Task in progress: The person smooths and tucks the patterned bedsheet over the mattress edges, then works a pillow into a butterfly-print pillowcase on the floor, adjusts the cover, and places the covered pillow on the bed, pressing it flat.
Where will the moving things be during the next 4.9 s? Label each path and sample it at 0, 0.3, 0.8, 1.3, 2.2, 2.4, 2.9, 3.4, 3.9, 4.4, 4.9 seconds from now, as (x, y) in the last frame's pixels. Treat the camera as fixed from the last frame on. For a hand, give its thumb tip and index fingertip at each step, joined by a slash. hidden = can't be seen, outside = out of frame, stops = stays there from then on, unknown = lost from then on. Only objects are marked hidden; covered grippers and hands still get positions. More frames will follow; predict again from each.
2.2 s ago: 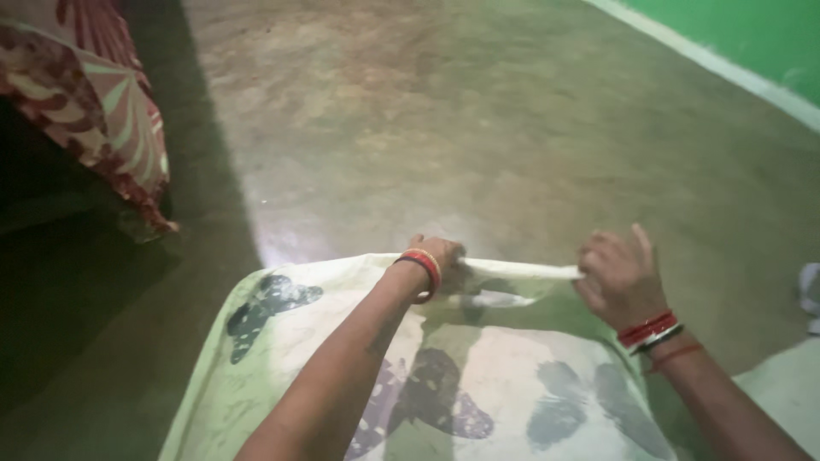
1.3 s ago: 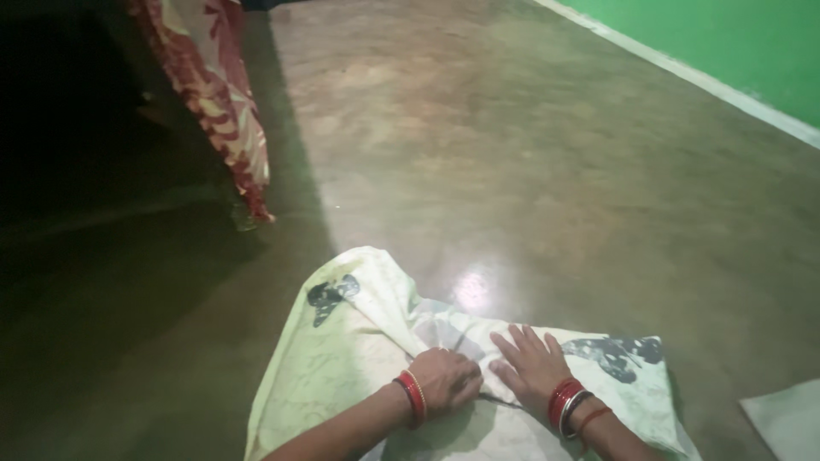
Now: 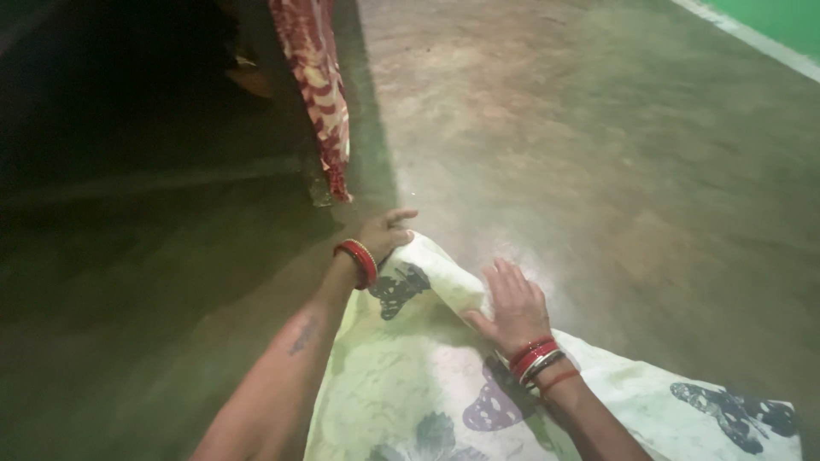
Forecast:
pillow in butterfly-print pillowcase: (519, 416) (512, 437) (528, 439) (520, 434) (492, 443) (485, 447) (476, 443) (498, 445) (589, 274) (553, 348) (532, 337)
left hand: (412, 237)/(416, 215) (376, 267)/(385, 254) (377, 305)/(376, 296) (384, 278)/(377, 273) (383, 357)/(383, 340) (345, 358)/(345, 350) (379, 376)/(360, 367) (385, 363)/(376, 336) (459, 260)/(449, 240) (437, 387)/(425, 374) (329, 318)/(334, 316)
right hand: (482, 307)/(491, 271) (489, 324)/(476, 304) (449, 392)/(433, 368) (452, 392)/(446, 364) (543, 398)/(535, 350) (597, 402)/(594, 360) (572, 376)/(567, 362) (586, 394)/(593, 358) (699, 302)/(760, 283) (627, 419)/(641, 393) (480, 327)/(492, 298)

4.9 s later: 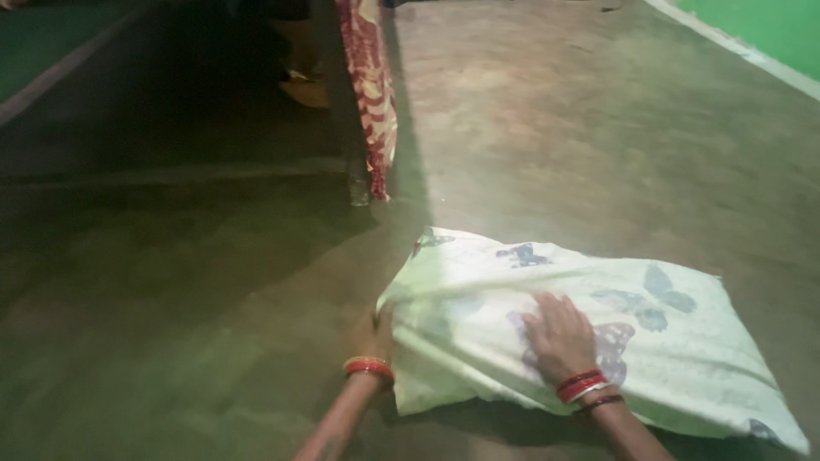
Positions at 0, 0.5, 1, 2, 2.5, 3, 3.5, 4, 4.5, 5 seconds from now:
pillow in butterfly-print pillowcase: (577, 336) (560, 340) (552, 337) (545, 334) (544, 327) (540, 316) (555, 318) (541, 331) (578, 335) (576, 330)
left hand: (388, 309)/(390, 310) (392, 294)/(386, 304) (397, 244)/(388, 251) (462, 238)/(464, 234) (466, 234)/(461, 226) (523, 281)/(513, 258) (586, 346)/(582, 310) (700, 424)/(705, 372) (668, 434)/(666, 361) (460, 392)/(449, 324)
right hand: (528, 324)/(538, 300) (476, 323)/(488, 294) (519, 324)/(536, 293) (629, 265)/(630, 257) (591, 266)/(589, 262) (596, 288)/(601, 267) (719, 336)/(749, 334) (758, 419)/(754, 427) (675, 384)/(690, 352) (492, 389)/(481, 332)

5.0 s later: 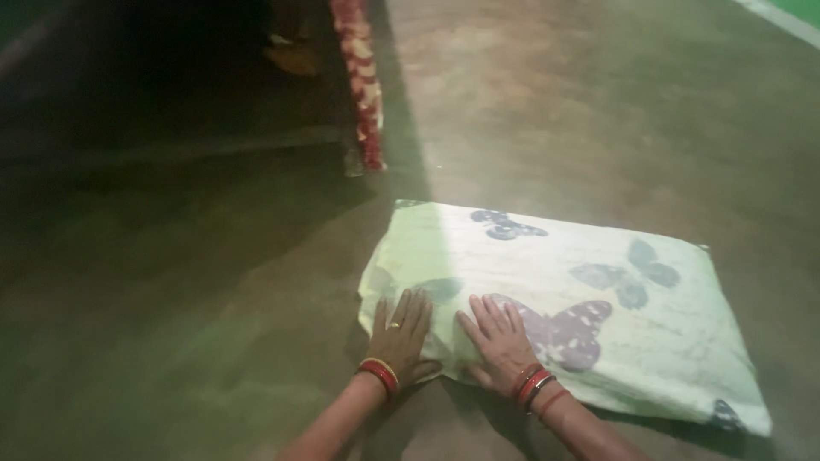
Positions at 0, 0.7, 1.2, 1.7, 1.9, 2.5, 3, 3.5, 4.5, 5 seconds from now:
pillow in butterfly-print pillowcase: (557, 307) (523, 318) (530, 323) (534, 322) (521, 319) (515, 329) (528, 324) (514, 321) (526, 311) (482, 313)
left hand: (436, 370)/(426, 303) (354, 337)/(349, 323) (338, 333)/(338, 337) (321, 289)/(366, 302) (334, 272)/(326, 286) (427, 339)/(422, 302) (419, 377)/(438, 326) (383, 309)/(416, 287) (582, 378)/(560, 319) (453, 345)/(462, 306)
right hand: (469, 367)/(459, 310) (430, 339)/(425, 305) (441, 358)/(425, 330) (460, 372)/(437, 348) (411, 401)/(406, 357) (508, 340)/(524, 301) (565, 389)/(541, 352) (523, 366)/(532, 322) (575, 328)/(576, 306) (494, 329)/(491, 298)

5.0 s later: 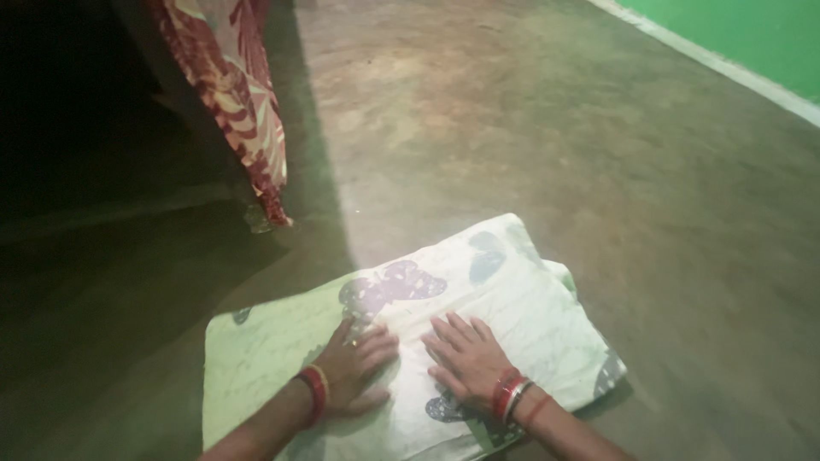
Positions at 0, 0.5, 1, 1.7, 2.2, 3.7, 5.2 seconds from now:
pillow in butterfly-print pillowcase: (416, 352) (415, 334) (412, 351) (405, 328) (409, 312) (450, 205) hidden
left hand: (388, 395)/(395, 345) (371, 286)/(351, 265) (368, 285)/(347, 272) (403, 393)/(422, 347) (394, 357)/(405, 306) (392, 234)/(417, 199) unknown
right hand: (431, 370)/(424, 333) (427, 266)/(434, 242) (473, 228)/(481, 216) (484, 357)/(453, 325) (475, 340)/(451, 299) (554, 230)/(522, 188) unknown

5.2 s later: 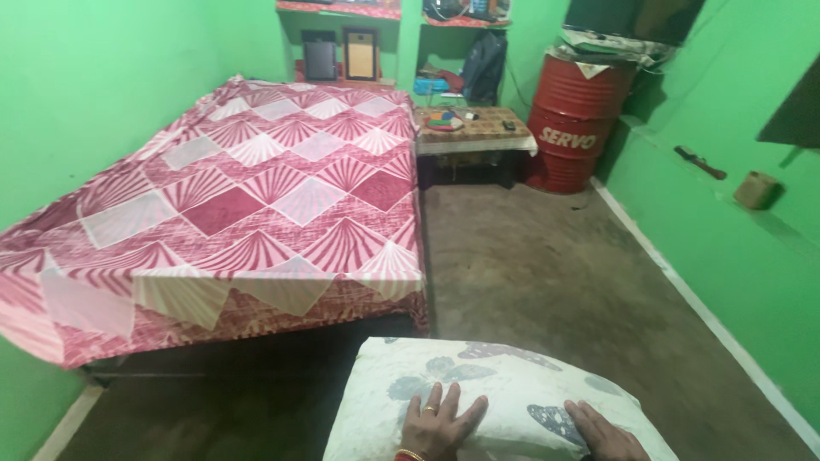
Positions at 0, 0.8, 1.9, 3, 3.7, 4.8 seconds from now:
pillow in butterfly-print pillowcase: (500, 403) (391, 328) (283, 202) (301, 176) (324, 247) (327, 239)
left hand: (474, 433)/(481, 399) (352, 346)/(367, 320) (242, 214)/(248, 187) (270, 185)/(281, 174) (286, 281)/(301, 266) (306, 217)/(293, 228)
right hand: (579, 442)/(569, 399) (474, 345)/(454, 307) (336, 200)/(316, 177) (336, 182)/(327, 168) (351, 287)/(342, 269) (358, 216)/(370, 227)

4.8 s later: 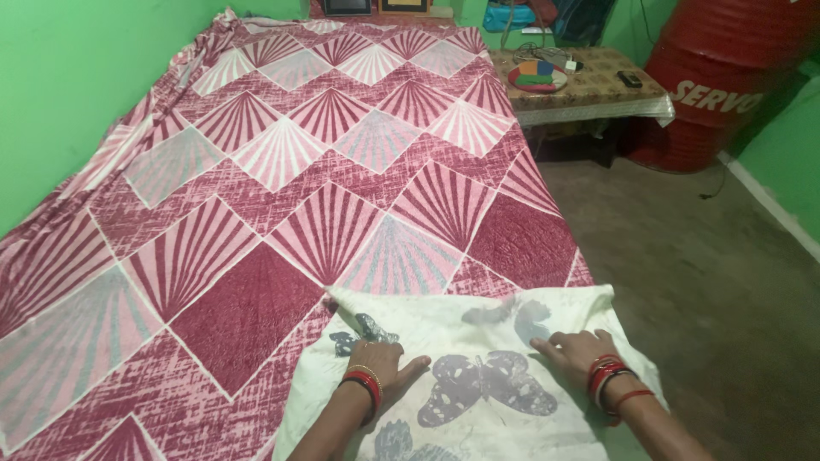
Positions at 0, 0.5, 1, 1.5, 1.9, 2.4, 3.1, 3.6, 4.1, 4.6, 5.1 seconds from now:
pillow in butterfly-print pillowcase: (477, 403) (487, 424) (488, 420) (492, 412) (484, 414) (470, 420) (483, 426) (473, 453) outside outside outside
left hand: (429, 358)/(394, 366) (371, 334)/(332, 367) (364, 330)/(351, 320) (572, 348)/(538, 356) (544, 335)/(523, 325) (446, 343)/(423, 338) (393, 363)/(383, 339) (395, 417)/(383, 378) outside outside outside
right hand: (534, 344)/(550, 353) (587, 329)/(609, 345) (603, 336)/(605, 315) (578, 324)/(581, 334) (624, 325)/(651, 342) (544, 335)/(552, 314) (424, 377)/(426, 346) (459, 418)/(458, 386) outside outside outside

